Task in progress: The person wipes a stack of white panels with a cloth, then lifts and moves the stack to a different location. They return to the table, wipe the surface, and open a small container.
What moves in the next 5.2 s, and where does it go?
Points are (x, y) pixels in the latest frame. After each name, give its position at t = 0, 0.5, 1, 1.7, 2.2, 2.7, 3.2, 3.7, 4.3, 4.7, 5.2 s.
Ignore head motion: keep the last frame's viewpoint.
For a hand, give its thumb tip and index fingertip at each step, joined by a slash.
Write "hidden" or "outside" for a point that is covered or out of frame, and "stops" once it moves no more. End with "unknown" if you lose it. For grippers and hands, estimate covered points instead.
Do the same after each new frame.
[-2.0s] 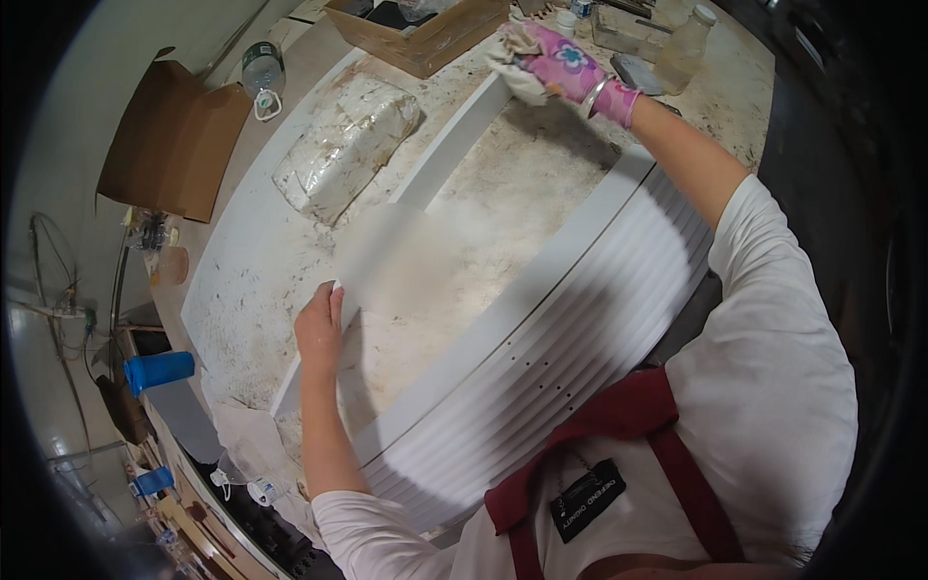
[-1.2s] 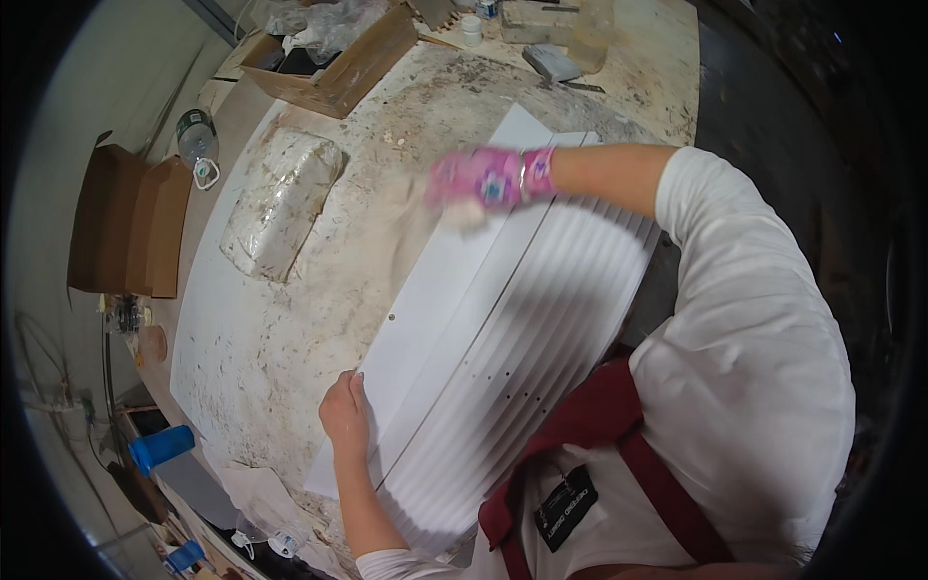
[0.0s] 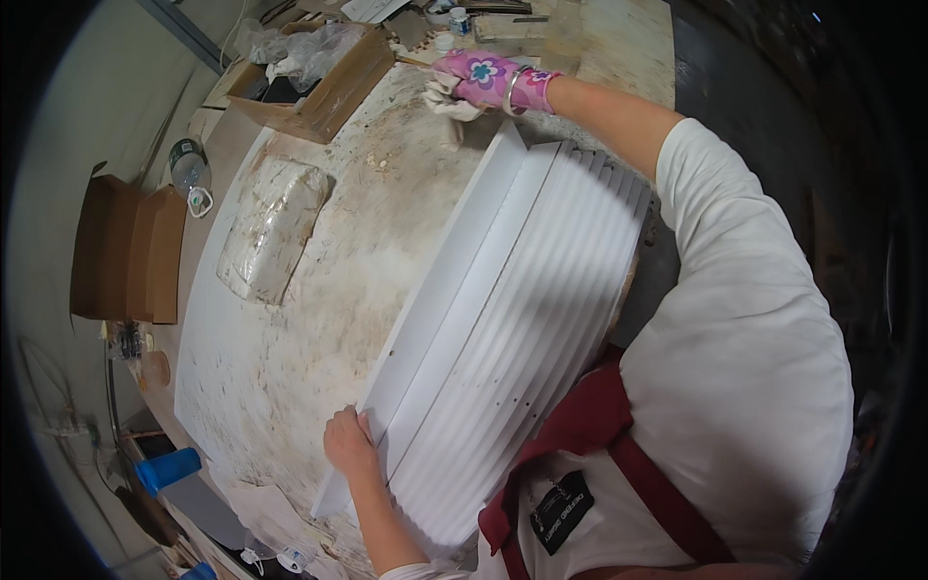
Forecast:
single white panel: (423, 297) (423, 299) (449, 273) (471, 251) (474, 251) (465, 245) (420, 313) (398, 366) (402, 333) (394, 335) (397, 343)
off-white cloth: (450, 104) (517, 92) (498, 113) (489, 116) (488, 116) (489, 115) (504, 122) (411, 301) (417, 215) (344, 348) (334, 278)
left hand: (366, 409)/(352, 407) (367, 411)/(350, 410) (440, 242)/(431, 232) (507, 133)/(495, 147) (504, 133)/(492, 147) (476, 122)/(477, 134) (363, 431)/(345, 420) (369, 403)/(357, 398) (374, 358)/(358, 351) (379, 399)/(343, 380) (379, 400)/(345, 385)
right hand: (455, 98)/(447, 88) (526, 108)/(524, 99) (520, 151)/(511, 145) (520, 151)/(508, 146) (520, 149)/(509, 146) (521, 150)/(515, 149) (535, 141)/(519, 141) (438, 288)/(397, 281) (455, 178)/(421, 166) (373, 361)/(353, 351) (374, 266)/(344, 222)

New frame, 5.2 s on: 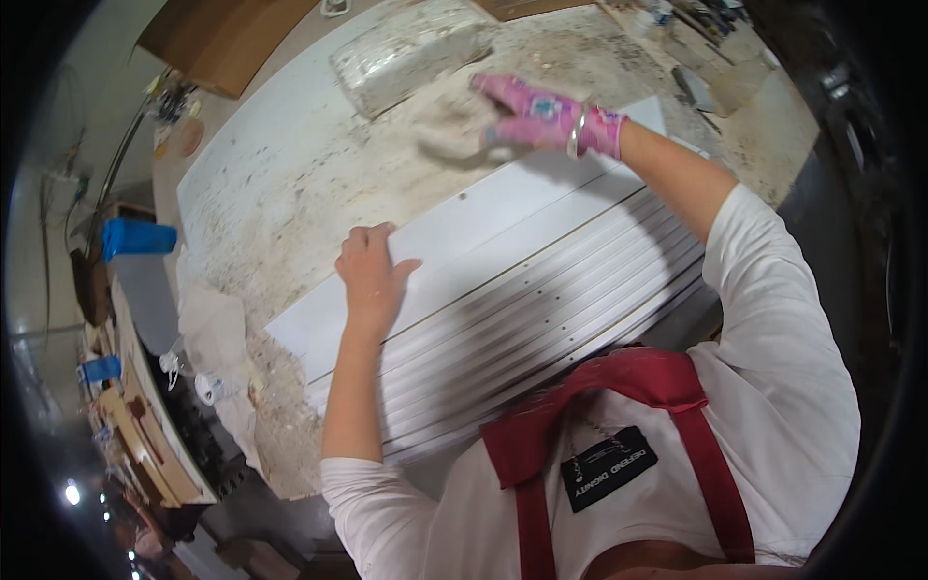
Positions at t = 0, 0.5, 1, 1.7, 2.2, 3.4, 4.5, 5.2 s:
single white panel: (471, 217) (470, 256) (455, 254) hidden hidden hidden hidden hidden
stack of white panels: (522, 302) (520, 316) (513, 284) (494, 247) (496, 274) (481, 266) (556, 267) (502, 282)
off-white cloth: (452, 123) (417, 165) stops
left hand: (418, 261)/(393, 228) (312, 402)/(287, 388) (487, 424)/(475, 394) (445, 365)/(420, 337) (429, 382)/(415, 358) (425, 385)/(407, 365) (245, 358)/(261, 332) (251, 370)/(271, 335)
right hand: (503, 134)/(493, 84) (569, 219)/(548, 196) (554, 225)/(533, 195) (551, 202)/(525, 199) (537, 220)/(544, 196) (528, 213)/(535, 193) (764, 175)/(733, 166) (735, 131)/(706, 125)

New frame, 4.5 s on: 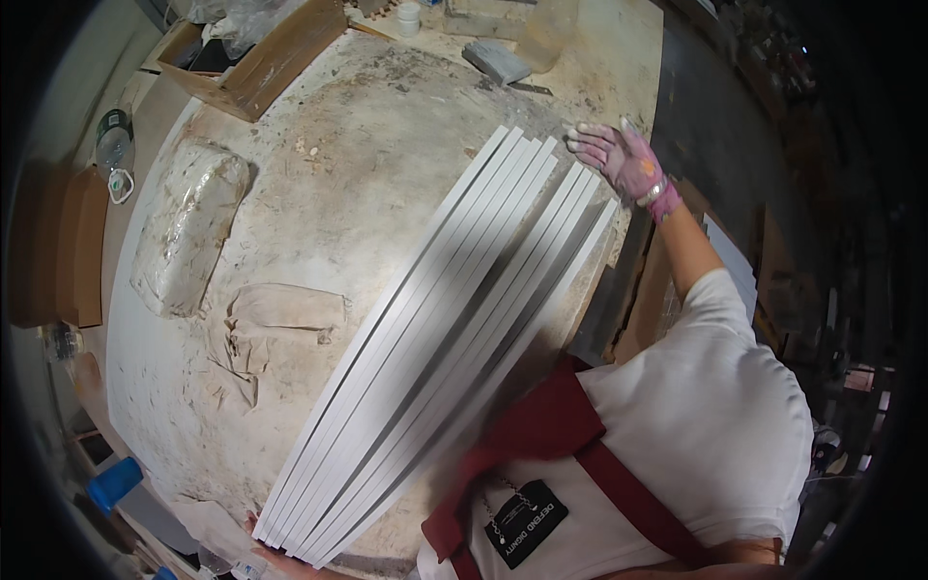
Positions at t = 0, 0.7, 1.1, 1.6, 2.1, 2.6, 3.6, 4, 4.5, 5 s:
stack of white panels: (435, 348) (374, 420) (424, 447) (388, 502) (396, 501) (384, 443) (517, 246) stops
off-white cloth: (268, 331) (268, 331) (268, 331) (268, 331) (268, 331) (255, 462) (343, 349) (285, 230) (569, 64) (564, 71)
left hand: (250, 548)/(246, 518) (260, 553)/(254, 517) (305, 559)/(297, 537) (296, 570)/(287, 532) (331, 528)/(296, 528) (407, 428)/(351, 420) (270, 338)/(252, 319) (193, 220)/(205, 144) (397, 32)/outside outside/(520, 15)
right hand: (623, 119)/(580, 126) (568, 78)/(533, 87) (588, 106)/(570, 101) (499, 243)/(468, 204) (295, 274)/(247, 246) (267, 472)/(250, 476) (330, 491)/(256, 427) (458, 173)/(416, 34) (614, 73)/(602, 52) (653, 98)/(643, 50)

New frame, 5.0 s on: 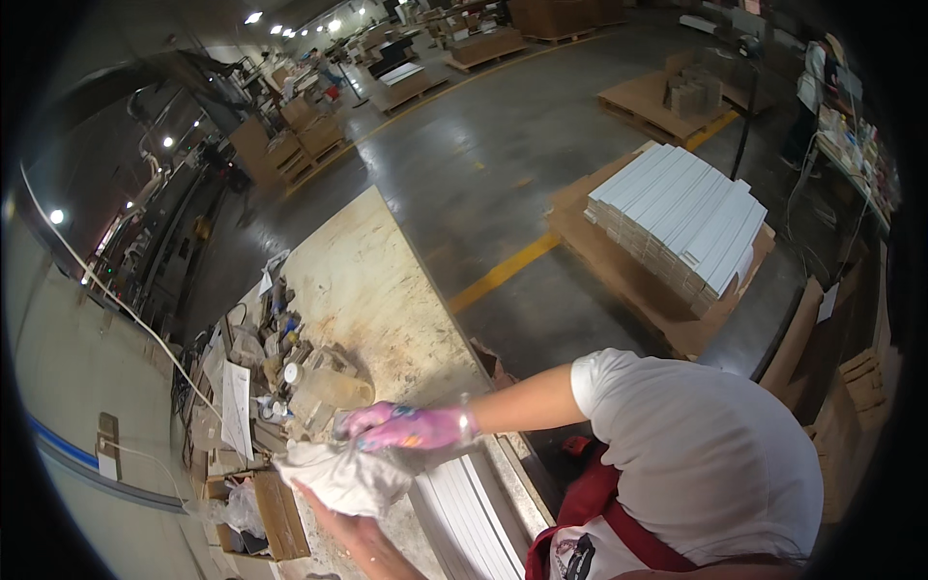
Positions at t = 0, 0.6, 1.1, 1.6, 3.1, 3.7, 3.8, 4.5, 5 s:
stack of white panels: (471, 529) (471, 529) (471, 529) (471, 529) (471, 529) outside outside outside outside
off-white cloth: (345, 476) (422, 394) (460, 371) (421, 404) (487, 372) (402, 418) (383, 524) outside outside
translucent plastic bottle with white cap: (332, 393) (332, 393) (322, 397) (375, 449) (341, 374) hidden hidden hidden hidden
left hand: (292, 482)/(309, 458) (316, 414)/(297, 417) (324, 386)/(293, 393) (385, 475)/(357, 435) (368, 359)/(329, 353) (489, 579)/outside outside outside outside
right hand: (367, 453)/(335, 436) (444, 400)/(421, 391) (475, 350)/(445, 359) (422, 395)/(406, 393) (504, 337)/(466, 354) (421, 420)/(394, 410) (418, 518)/(379, 515) outside outside

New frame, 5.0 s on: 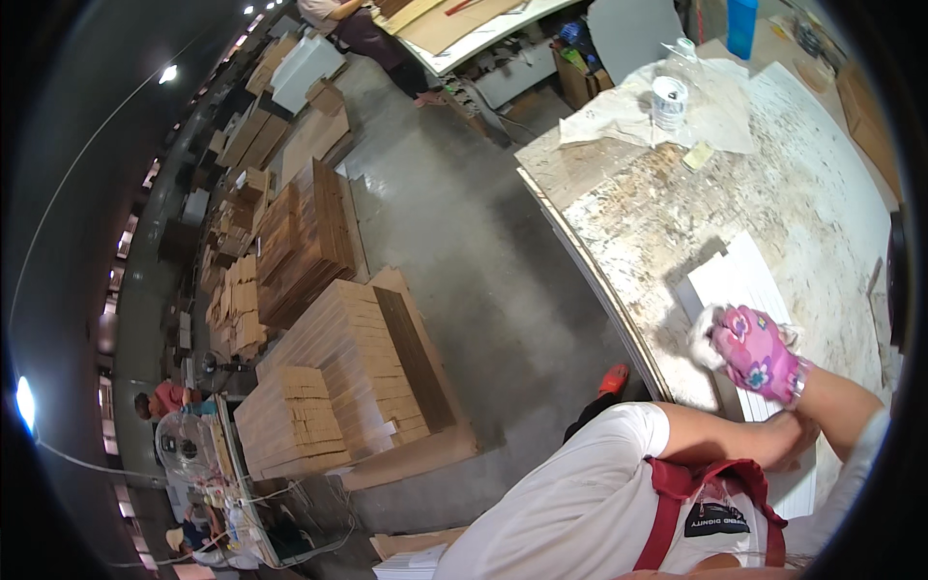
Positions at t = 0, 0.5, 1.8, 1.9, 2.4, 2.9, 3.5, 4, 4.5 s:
stack of white panels: (761, 377) (750, 398) (755, 401) (752, 404) (733, 412) (730, 416) (740, 400) (728, 403) (742, 421)
off-white cloth: (718, 336) (749, 339) (789, 250) (749, 266) (713, 210) (721, 226) (798, 251) (738, 253) (845, 340)
left hand: (799, 467)/(817, 428) (781, 451)/(786, 431) (799, 415)/(812, 384) (798, 417)/(807, 398) (792, 439)/(807, 421) (788, 437)/(801, 418) (786, 426)/(794, 407) (786, 424)/(802, 406) (755, 259)/(751, 262)
right hand: (719, 350)/(715, 320) (748, 348)/(748, 321) (783, 258)/(787, 239) (759, 280)/(759, 260) (712, 216)/(716, 197) (733, 233)/(732, 223) (796, 225)/(791, 236) (734, 237)/(738, 236) (831, 355)/(846, 322)

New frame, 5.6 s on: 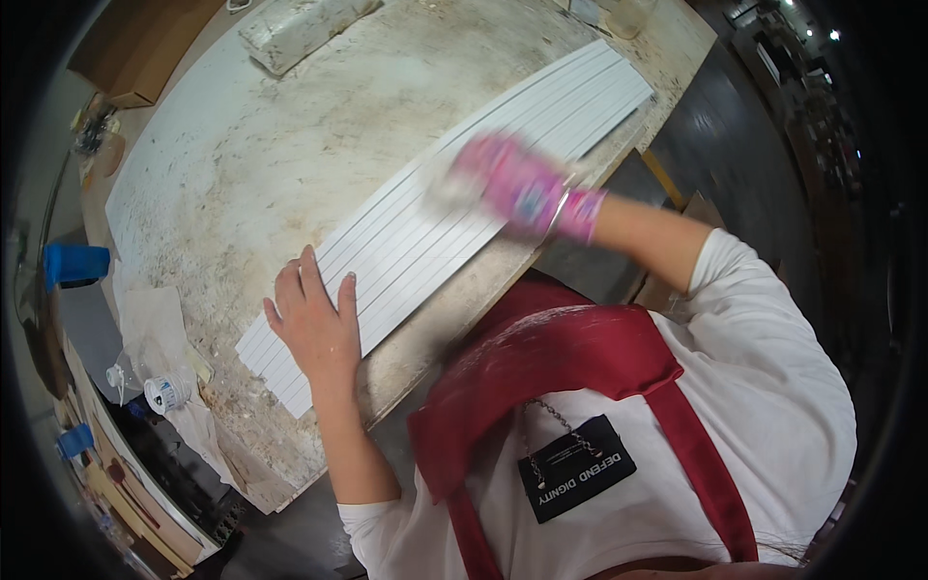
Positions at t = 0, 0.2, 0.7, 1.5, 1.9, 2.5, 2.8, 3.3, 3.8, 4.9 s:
stack of white panels: (442, 217) (459, 203) (497, 164) (499, 164) (505, 165) (554, 123) (564, 118) (564, 119) (563, 124) (529, 135)
off-white cloth: (457, 186) (556, 90) (524, 110) (620, 40) (622, 55) (577, 55) (579, 57) (578, 58) (578, 57) (588, 96)
left hand: (352, 281)/(306, 251) (403, 285)/(347, 231) (434, 290)/(393, 207) (433, 302)/(375, 226) (436, 295)/(379, 220) (584, 63)/(573, 62) (583, 59)/(577, 58) (588, 63)/(578, 55) (581, 62)/(568, 47) (518, 142)/(483, 103)
right hand: (462, 163)/(466, 165) (547, 120)/(547, 102) (549, 99)/(544, 81) (612, 49)/(605, 41) (614, 51)/(603, 53) (592, 66)/(585, 72) (592, 65)/(585, 74) (588, 70)/(586, 72) (590, 70)/(588, 74) (599, 82)/(589, 68)

